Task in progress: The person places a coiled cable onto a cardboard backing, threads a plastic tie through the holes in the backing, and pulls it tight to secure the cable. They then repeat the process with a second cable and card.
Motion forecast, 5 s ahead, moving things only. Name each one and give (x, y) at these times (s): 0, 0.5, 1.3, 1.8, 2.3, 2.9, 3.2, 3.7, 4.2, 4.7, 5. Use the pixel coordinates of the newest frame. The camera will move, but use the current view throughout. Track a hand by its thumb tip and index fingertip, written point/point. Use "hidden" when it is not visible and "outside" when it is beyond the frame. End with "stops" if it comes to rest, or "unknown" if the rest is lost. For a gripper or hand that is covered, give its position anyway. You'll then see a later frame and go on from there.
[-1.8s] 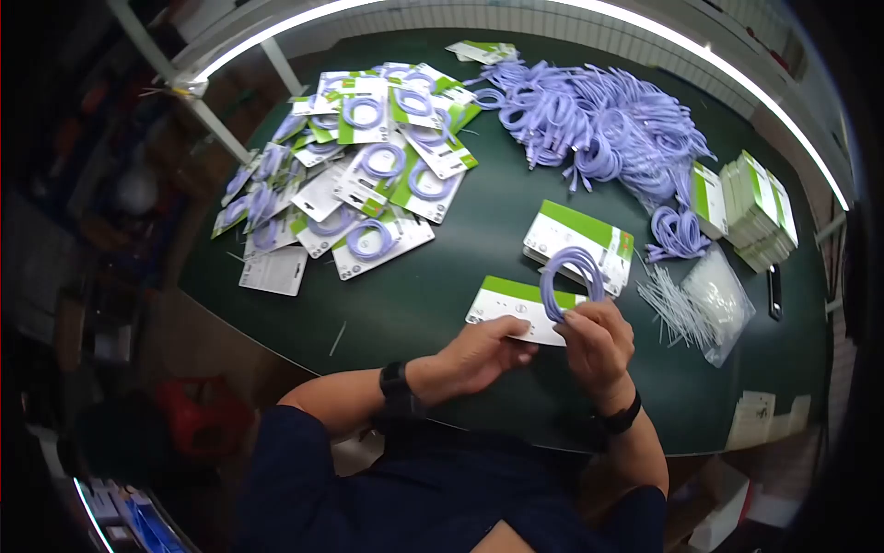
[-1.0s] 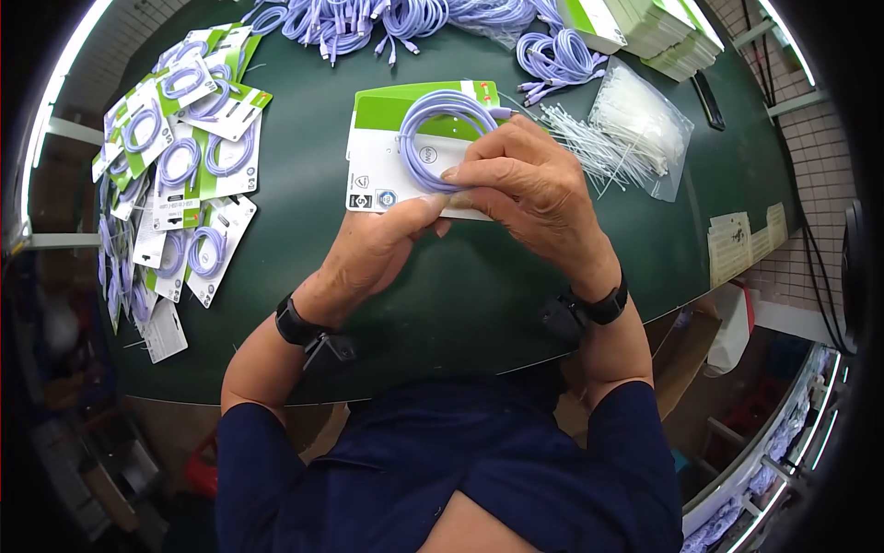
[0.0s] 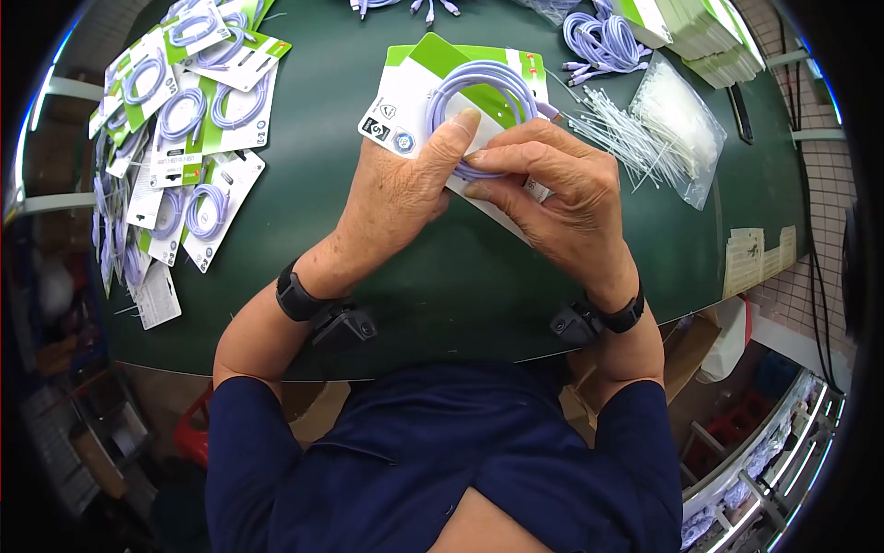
green and white cardboard backing card: (463, 138) (461, 126) (428, 81) (414, 69) (441, 104) (527, 287) (517, 305) (514, 318) (511, 326) (507, 329) (505, 330)
coiled lavender cable: (481, 119) (476, 117) (402, 66) (375, 55) (417, 99) (543, 324) (544, 344) (586, 319) hidden hidden hidden
white plastic zip tie: hidden hidden hidden hidden (618, 125) (639, 138) (598, 157) (597, 173) (604, 242) (540, 268) (549, 259)
left hand: (466, 141)/(460, 129) (464, 129)/(460, 116) (397, 76)/(389, 73) (372, 61)/(361, 54) (407, 100)/(393, 76) (501, 291)/(524, 262) (483, 309)/(516, 284) (473, 313)/(513, 295) (474, 322)/(510, 305) unknown
right hand: (477, 187)/(473, 159) (478, 180)/(472, 162) (599, 114)/(607, 100) (598, 144)/(606, 143) (614, 124)/(620, 120) (643, 99)/(638, 101) (595, 108)/(588, 105) (577, 150)/(563, 125) (545, 255)/(551, 229) (503, 273)/(515, 262) (509, 272)/(522, 257)

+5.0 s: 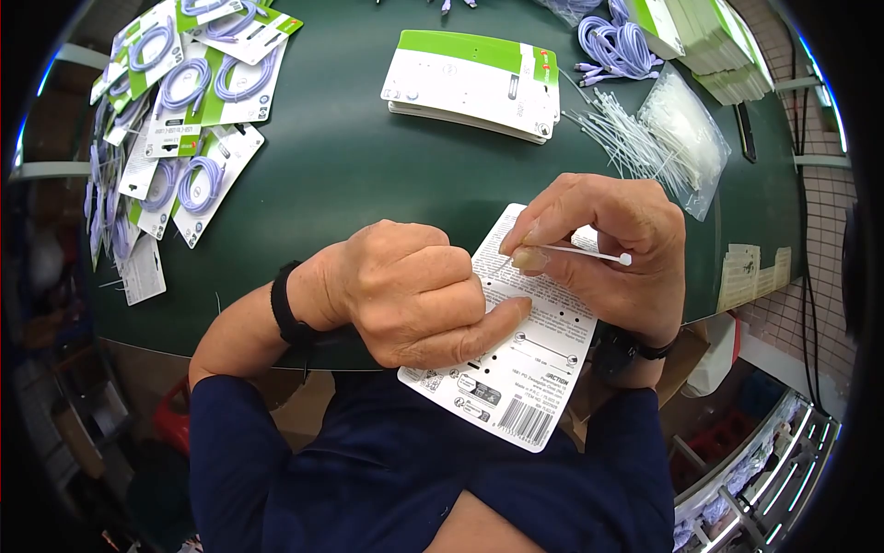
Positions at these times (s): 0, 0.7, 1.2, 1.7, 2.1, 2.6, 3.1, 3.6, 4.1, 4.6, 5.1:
green and white cardboard backing card: (507, 324) (507, 321) (504, 317) (504, 319) (513, 313) (523, 308) (485, 83) (518, 47) (513, 64) stops
coiled lavender cable: hidden hidden hidden hidden hidden (590, 318) (483, 102) (505, 44) (513, 52) (516, 63) (516, 61)
white plastic zip tie: (559, 249) (556, 247) (538, 240) (544, 256) (540, 253) (543, 235) (451, 180) (516, 124) (528, 122) (502, 132) (496, 149)
left hand: (476, 317)/(509, 297) (470, 309)/(514, 298) (472, 309)/(509, 291) (469, 308)/(507, 289) (488, 296)/(523, 283) (493, 285)/(533, 265) (483, 117)/(476, 91) (496, 45)/(483, 45) (507, 51)/(494, 51) (506, 70)/(496, 64) (510, 68)/(497, 66)
right hand: (516, 260)/(532, 245) (516, 266)/(525, 254) (513, 256)/(522, 241) (513, 269)/(522, 256) (517, 277)/(521, 261) (521, 267)/(524, 251) (669, 119)/(697, 105) (527, 141)/(544, 119) (540, 126)/(553, 112) (509, 141)/(513, 128) (492, 150)/(506, 143)

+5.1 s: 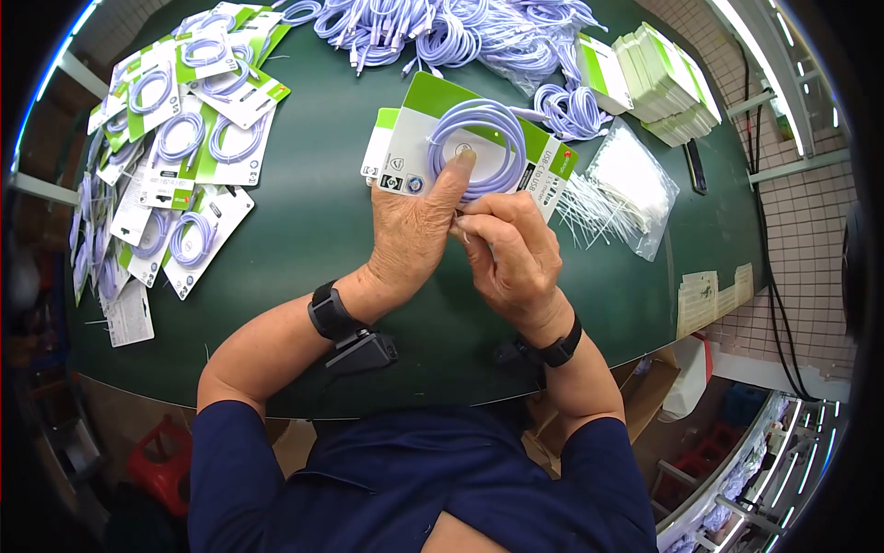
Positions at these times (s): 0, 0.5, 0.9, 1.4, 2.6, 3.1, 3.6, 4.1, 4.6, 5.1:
green and white cardboard backing card: (477, 152) (491, 153) (496, 162) (501, 148) (489, 140) (505, 162) (498, 168) (509, 167) stops
coiled lavender cable: (477, 149) (495, 154) (503, 161) (509, 154) (495, 140) (509, 160) (504, 171) (517, 171) stops
white plastic zip tie: (460, 225) (484, 224) (479, 225) (478, 245) (472, 253) (520, 204) (525, 172) (500, 232) stops
left hand: (471, 156)/(462, 153) (479, 162)/(477, 156) (488, 170)/(481, 161) (487, 161)/(478, 148) (474, 150)/(467, 127) (488, 172)/(477, 149) (491, 178)/(485, 166) (498, 185)/(492, 173) (498, 183)/(490, 166) (497, 181)/(486, 159)
right hand: (456, 226)/(468, 221) (489, 207)/(488, 203) (488, 211)/(488, 205) (482, 222)/(485, 218) (460, 254)/(479, 256) (492, 220)/(525, 212) (516, 190)/(519, 175) (509, 231)/(504, 219) (510, 241)/(510, 237) (501, 240)/(509, 232)

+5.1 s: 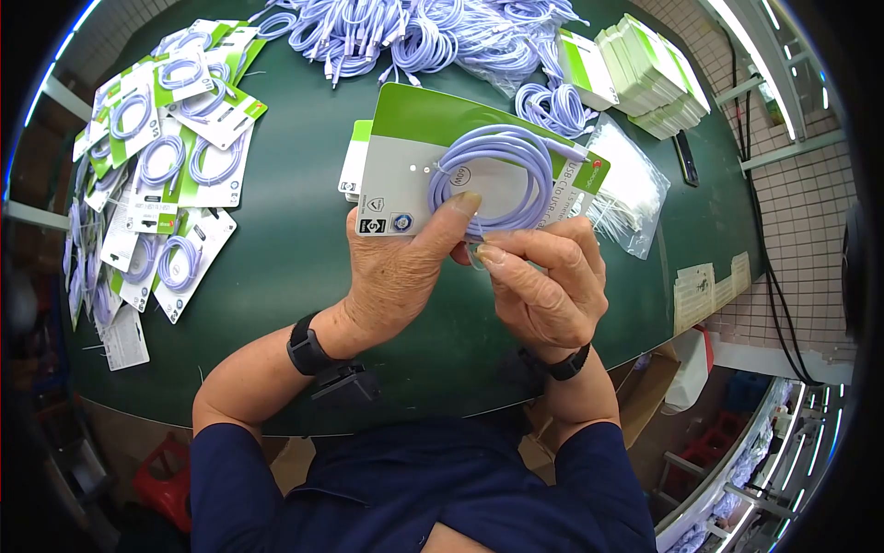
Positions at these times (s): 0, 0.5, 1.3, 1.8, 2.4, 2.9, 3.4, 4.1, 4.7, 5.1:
green and white cardboard backing card: (481, 171) (479, 178) (475, 162) (517, 214) (519, 223) (514, 226) (494, 230) (473, 193) (431, 247) (415, 244)
coiled lavender cable: (490, 180) (491, 184) (480, 172) (521, 232) (522, 242) (524, 238) (497, 257) (457, 200) (420, 258) (408, 250)
white plastic zip tie: (475, 254) (478, 243) (469, 226) (475, 265) (479, 273) (489, 272) (508, 206) hidden hidden hidden
left hand: (470, 195)/(459, 171) (474, 203)/(468, 194) (460, 188)/(456, 175) (497, 233)/(493, 202) (503, 243)/(499, 214) (506, 245)/(500, 226) (483, 253)/(484, 217) (446, 217)/(431, 180) (406, 256)/(427, 214) (393, 239)/(403, 227)
right hand: (479, 254)/(483, 250) (487, 231)/(489, 223) (513, 218)/(522, 206) (548, 208)/(516, 202) (536, 216)/(496, 207) (511, 251)/(494, 198) (542, 197)/(539, 212) (548, 200)/(543, 164) (475, 233)/(470, 205) (455, 253)/(452, 222)

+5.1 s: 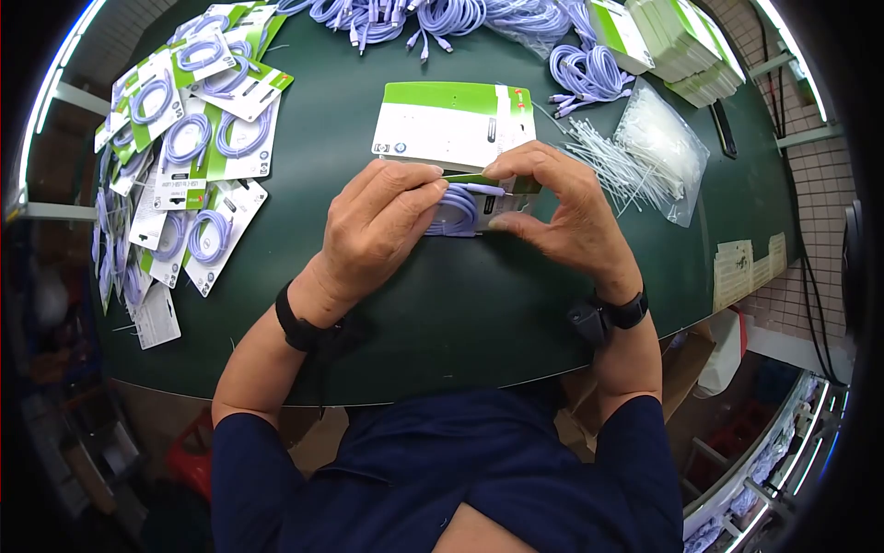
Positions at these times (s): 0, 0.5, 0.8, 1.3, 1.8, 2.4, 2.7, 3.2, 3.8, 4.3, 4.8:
green and white cardboard backing card: (453, 202) (454, 207) (456, 211) (452, 216) (455, 205) (447, 216) (444, 211) (453, 213) (505, 226) (501, 220) (507, 232)
coiled lavender cable: (446, 209) (454, 214) (453, 217) (445, 224) (451, 214) (442, 227) (442, 220) (450, 225) (500, 233) (498, 229) (505, 240)
white plastic zip tie: hidden hidden hidden hidden (446, 177) (441, 181) (439, 182) (447, 186) (499, 194) (495, 192) (502, 201)
left hand: (430, 198)/(440, 184) (433, 207)/(442, 197) (429, 212)/(443, 196) (423, 217)/(433, 202) (425, 213)/(436, 195) (420, 216)/(427, 202) (420, 214)/(427, 200) (423, 219)/(430, 208) (471, 229)/(481, 218) (469, 224)/(479, 217) (473, 233)/(483, 230)
right hand: (495, 212)/(492, 178) (492, 213)/(492, 191) (487, 206)/(490, 186) (482, 214)/(495, 199) (493, 209)/(501, 192) (485, 208)/(485, 194) (485, 209)/(486, 195) (511, 200)/(515, 182) (581, 173)/(586, 168) (584, 155)/(588, 150) (590, 128)/(585, 135)

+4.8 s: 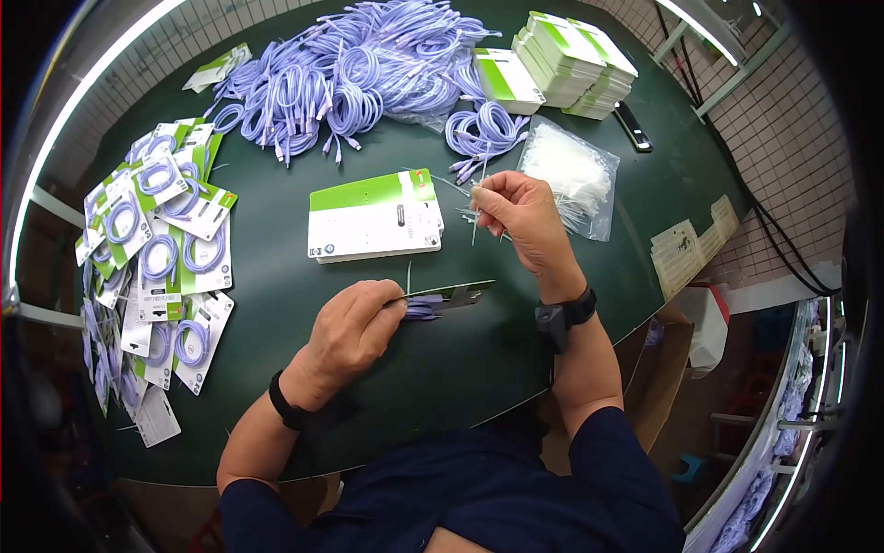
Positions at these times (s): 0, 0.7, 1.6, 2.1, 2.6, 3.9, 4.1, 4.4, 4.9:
coiled lavender cable: (418, 307) (423, 315) (426, 313) (424, 315) (424, 314) (425, 315) (427, 316) (427, 316) (431, 322)
white plastic zip tie: (479, 202) (424, 246) (432, 255) (434, 233) (422, 250) (417, 289) (418, 289) (423, 319) (427, 322)
left hand: (394, 308)/(397, 304) (402, 323)/(404, 312) (404, 321)/(406, 311) (402, 320)/(404, 313) (405, 317)/(406, 311) (404, 318)/(404, 310) (404, 316)/(404, 311) (401, 315)/(401, 313) (408, 323)/(410, 317)
right hand: (474, 191)/(473, 197) (418, 245)/(421, 251) (420, 234)/(423, 244) (429, 230)/(424, 238) (416, 243)/(421, 246) (411, 283)/(414, 283) (414, 279)/(416, 277) (415, 290)/(416, 289) (405, 284)/(397, 290)

